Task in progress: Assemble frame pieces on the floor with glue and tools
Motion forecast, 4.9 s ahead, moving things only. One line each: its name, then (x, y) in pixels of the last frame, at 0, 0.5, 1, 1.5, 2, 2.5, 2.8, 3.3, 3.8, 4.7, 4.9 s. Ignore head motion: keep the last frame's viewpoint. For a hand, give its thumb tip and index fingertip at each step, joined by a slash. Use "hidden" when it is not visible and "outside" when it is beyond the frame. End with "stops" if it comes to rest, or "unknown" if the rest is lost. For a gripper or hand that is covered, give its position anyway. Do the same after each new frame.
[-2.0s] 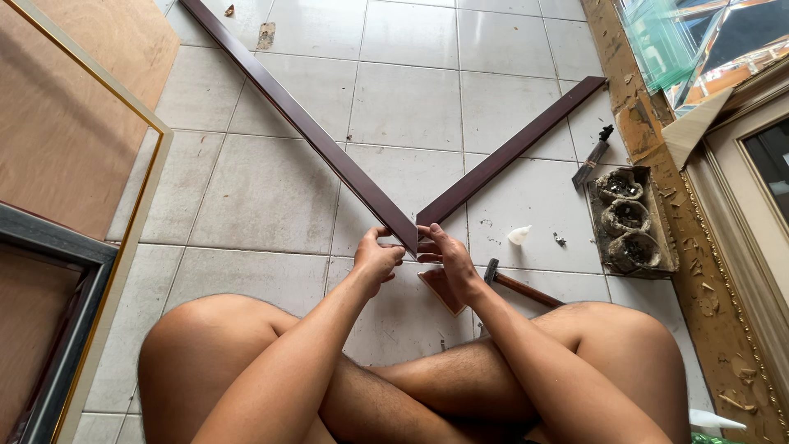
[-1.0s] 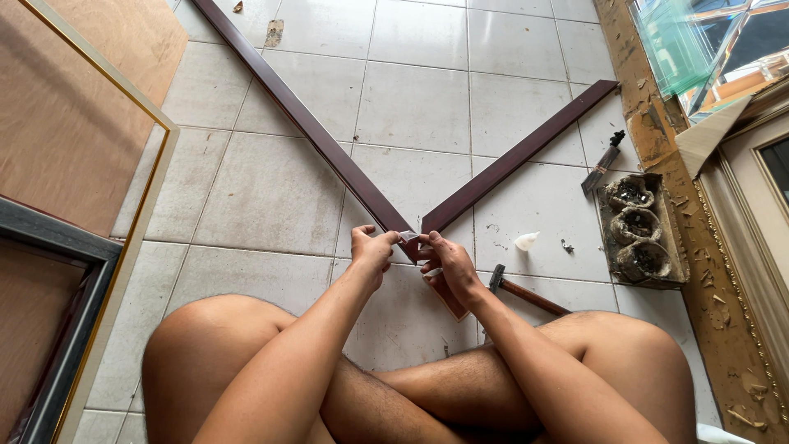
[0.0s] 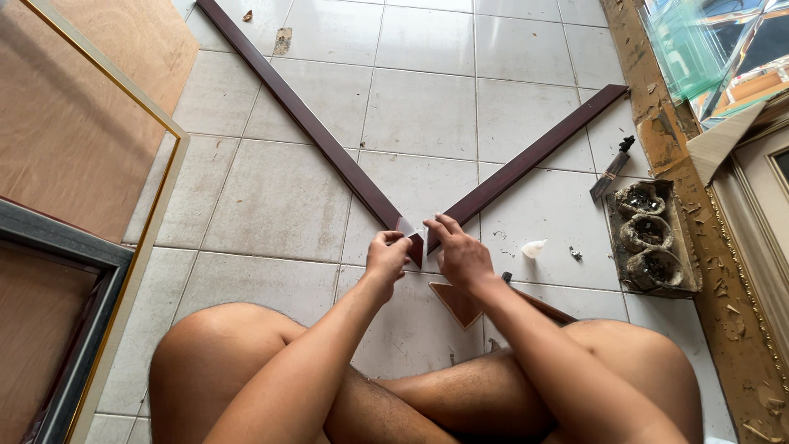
short dark maroon frame piece: (525, 162) (529, 172) (530, 177) (527, 175) (530, 173) (533, 172) (530, 168) stops
left hand: (411, 244)/(403, 238) (441, 269)/(428, 260) (430, 269)/(427, 255) (428, 266)/(427, 252) (431, 267)/(429, 253) (432, 267)/(429, 253) (428, 265)/(426, 251) (402, 268)/(404, 245) (403, 264)/(418, 238) (398, 254)/(410, 230) (399, 255)/(411, 231)
right hand: (447, 254)/(425, 224) (457, 263)/(435, 241) (454, 262)/(465, 260) (439, 265)/(456, 260) (451, 253)/(454, 242) (468, 237)/(471, 224) (464, 236)/(485, 234) (453, 241)/(457, 229) (445, 262)/(436, 230) (458, 246)/(437, 238) (461, 247)/(438, 239)

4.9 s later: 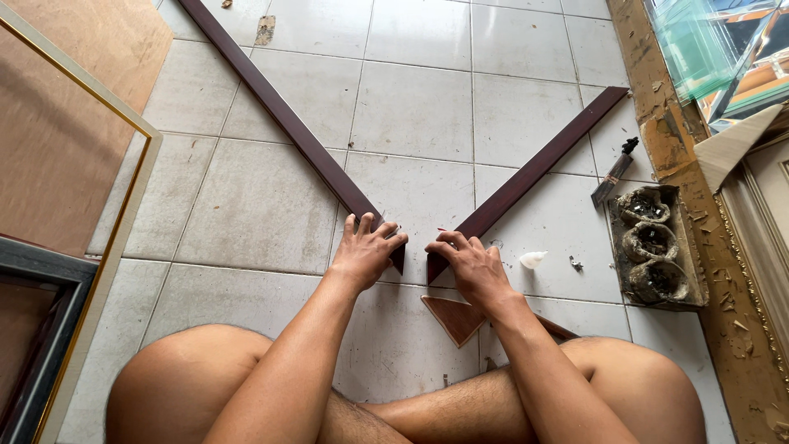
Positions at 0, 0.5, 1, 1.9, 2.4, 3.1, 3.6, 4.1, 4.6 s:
long dark maroon frame piece: (291, 123) (289, 121) (280, 118) (277, 122) (277, 122) (277, 122) (277, 122) (273, 124) (252, 112)
short dark maroon frame piece: (529, 174) (526, 160) (516, 157) stops
wooden-handled hammer: (545, 324) (545, 324) (503, 306) (530, 341) (505, 337) (554, 318) (532, 304) stops
triangular plywood scrap: (455, 318) (455, 318) (455, 318) (468, 327) (467, 329) (456, 297) (442, 335) (432, 347) (432, 347)
flat metal blade: hidden hidden hidden (489, 362) (489, 362) (475, 325) (468, 313) (433, 239) (441, 234)
left hand: (389, 266)/(402, 239) (387, 263)/(401, 238) (420, 284)/(425, 273) (452, 331)/(474, 318) (453, 329)/(465, 324) (438, 319)/(449, 307) (436, 316)/(433, 312) (404, 306)/(398, 265) (405, 310)/(363, 253)
right hand: (455, 259)/(430, 250) (455, 251)/(437, 225) (506, 280)/(503, 269) (542, 333)/(548, 345) (493, 360)/(511, 360) (468, 313)/(497, 329) (478, 321)/(476, 312) (420, 246)/(426, 247) (441, 243)/(445, 233)

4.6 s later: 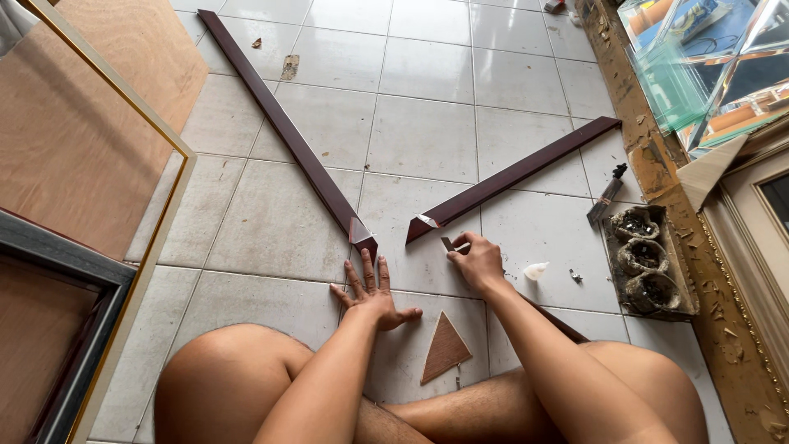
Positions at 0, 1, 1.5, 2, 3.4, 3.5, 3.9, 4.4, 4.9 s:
long dark maroon frame piece: (288, 133) (291, 132) (290, 135) (288, 130) (307, 133) (310, 134) stops
flat metal blade: (450, 247) (423, 277) (431, 271) (413, 263) (418, 325) stops
left hand: (419, 312)/(380, 261) (422, 315)/(383, 259) (384, 296)/(382, 252) (367, 278)/(365, 243) (395, 284)/(401, 243) (398, 287)/(402, 246) (405, 294)/(410, 250) (412, 293)/(414, 246) (413, 291)/(415, 246)
right hand: (450, 254)/(454, 246) (427, 282)/(425, 278) (438, 278)/(434, 276) (417, 269)/(417, 266) (434, 233)/(432, 222) (434, 236)/(431, 225) (458, 242)/(457, 225) (443, 264)/(439, 249) (426, 270)/(440, 244)

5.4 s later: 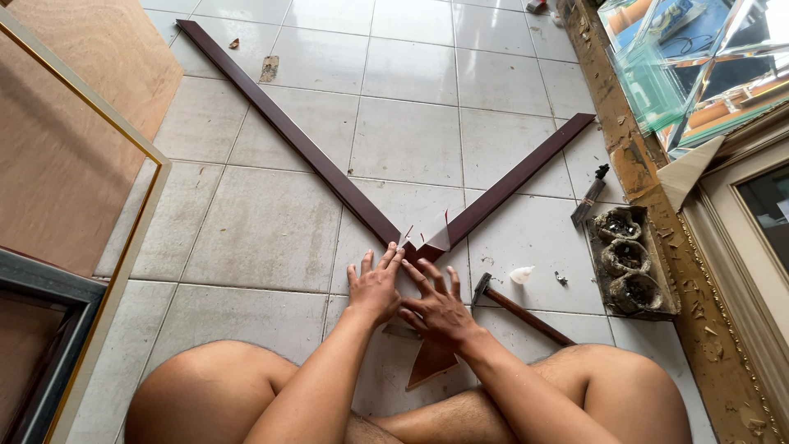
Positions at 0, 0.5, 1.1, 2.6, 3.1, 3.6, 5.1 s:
left hand: (388, 293)/(402, 251) (391, 283)/(403, 252) (408, 273)/(408, 240) (421, 276)/(419, 238) (424, 282)/(419, 237) (423, 280)/(420, 237) (412, 269)/(415, 237)
right hand: (397, 312)/(403, 306) (418, 274)/(423, 285) (424, 272)/(424, 249) (434, 276)/(428, 254) (431, 273)/(427, 254) stops

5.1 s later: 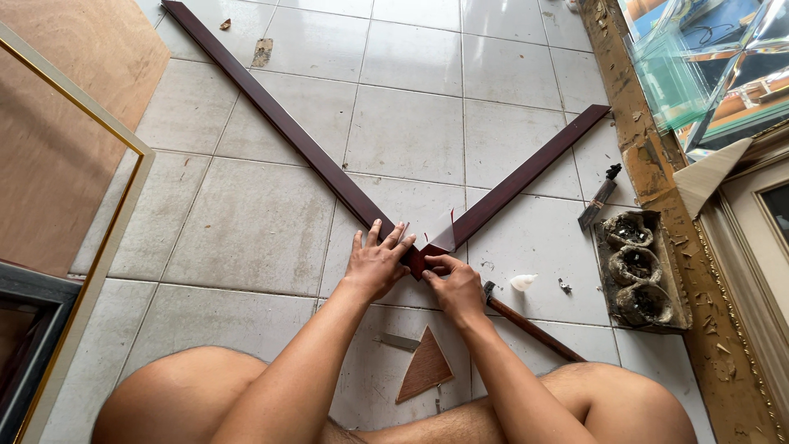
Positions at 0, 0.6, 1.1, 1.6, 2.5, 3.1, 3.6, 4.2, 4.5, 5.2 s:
left hand: (408, 272)/(413, 237) (405, 273)/(412, 241) (405, 273)/(413, 241) (407, 273)/(410, 253) (418, 280)/(409, 256) (407, 279)/(409, 254) (405, 273)/(416, 246) (406, 272)/(416, 245) (407, 272)/(419, 244) (405, 269)/(426, 255)
right hand: (424, 275)/(423, 260) (425, 276)/(423, 263) (425, 275)/(421, 266) (425, 277)/(421, 268) (436, 274)/(420, 247) (446, 289)/(430, 257) stops

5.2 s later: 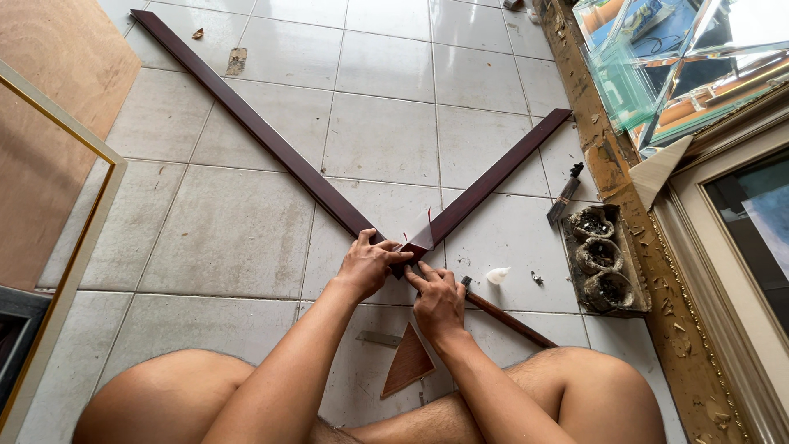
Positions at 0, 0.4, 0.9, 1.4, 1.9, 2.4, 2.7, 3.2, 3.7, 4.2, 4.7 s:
small white glue bottle: (497, 275) (497, 275) (495, 274) (435, 277) (408, 300) (405, 298) (407, 299) (406, 296) (406, 295) (405, 295) (441, 267)
right hand: (424, 291)/(404, 271) (424, 290)/(404, 270) (499, 274)/(522, 267) (417, 280)/(424, 278) (397, 305)/(412, 314) (398, 305)/(407, 309) (398, 299)/(407, 312) (397, 295)/(405, 315) (397, 293)/(405, 313) (397, 292)/(403, 312) (436, 270)/(435, 286)

